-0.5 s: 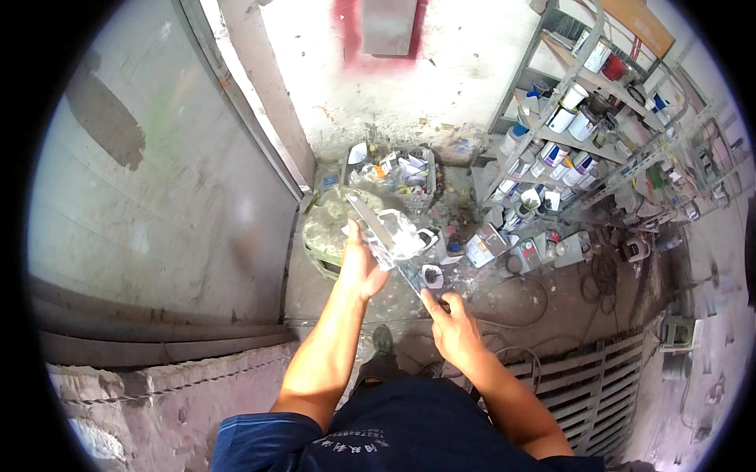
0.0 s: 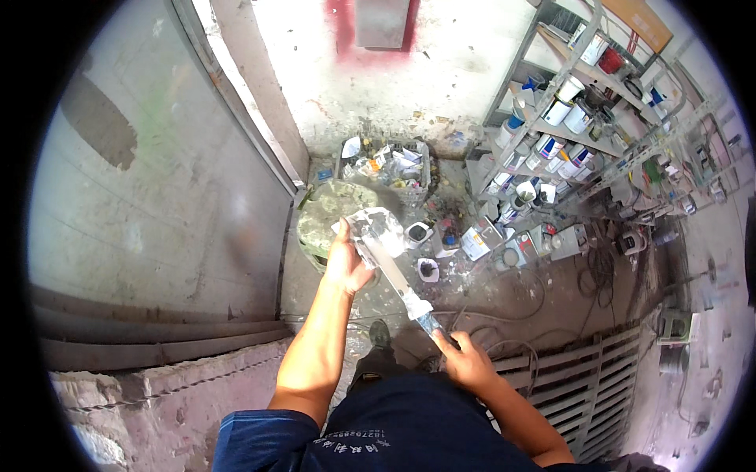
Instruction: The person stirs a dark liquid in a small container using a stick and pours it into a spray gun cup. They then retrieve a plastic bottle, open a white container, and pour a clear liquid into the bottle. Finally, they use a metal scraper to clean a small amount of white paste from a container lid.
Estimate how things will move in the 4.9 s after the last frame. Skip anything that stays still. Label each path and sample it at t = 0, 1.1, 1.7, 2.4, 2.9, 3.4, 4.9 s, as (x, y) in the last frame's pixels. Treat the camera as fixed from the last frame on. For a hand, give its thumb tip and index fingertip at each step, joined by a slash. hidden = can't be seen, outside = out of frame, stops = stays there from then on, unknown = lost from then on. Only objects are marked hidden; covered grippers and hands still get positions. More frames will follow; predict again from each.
long metal scraper: (404, 289) (460, 281) (465, 299) (478, 285) (470, 313) (518, 313) (622, 301)
white paste-smeared square lid: (377, 235) (384, 233) (399, 239) (420, 250) (441, 263) (397, 237) (619, 281)
left hand: (342, 217)/(378, 215) (341, 223)/(373, 212) (354, 231)/(386, 220) (377, 239)/(409, 228) (399, 249)/(427, 240) (367, 217)/(388, 214) (620, 280)/(616, 280)
right hand: (450, 357)/(435, 335) (483, 353)/(490, 326) (479, 357)/(500, 333) (498, 349)/(500, 333) (492, 365)/(492, 351) (519, 363)/(524, 346) (611, 336)/(610, 328)

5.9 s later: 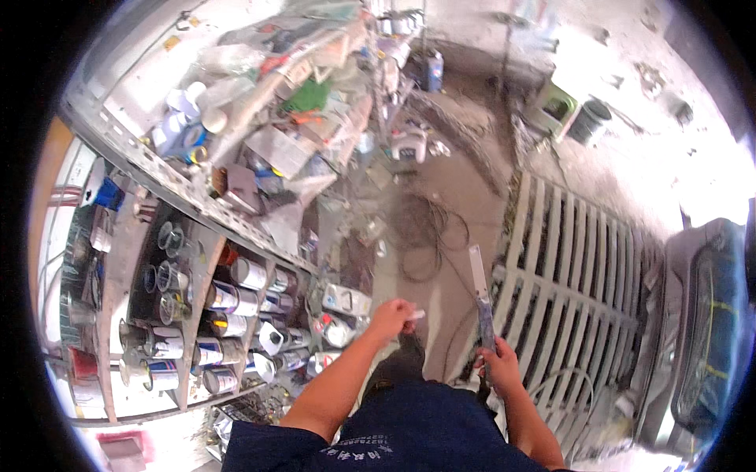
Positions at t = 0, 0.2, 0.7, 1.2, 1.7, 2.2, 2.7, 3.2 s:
long metal scraper: (482, 297) (481, 253) (453, 192) (419, 163) (396, 147) (392, 151) (389, 168) (402, 220)
white paste-smeared square lid: (416, 315) (416, 279) (420, 225) (421, 207) hidden hidden hidden hidden
left hand: (413, 304)/(412, 311) (414, 271)/(415, 278) (418, 220)/(419, 221) (416, 202)/(417, 214) (414, 223)/(408, 225) (468, 254)/(469, 265) (491, 227)/(488, 239) (493, 246)/(501, 258)
right hand: (483, 350)/(485, 335) (487, 309)/(487, 296) (480, 230)/(475, 225) (458, 185)/(450, 184) (437, 160)/(430, 160) (432, 147)/(425, 151) (427, 155)/(417, 161) (439, 189)/(427, 197)

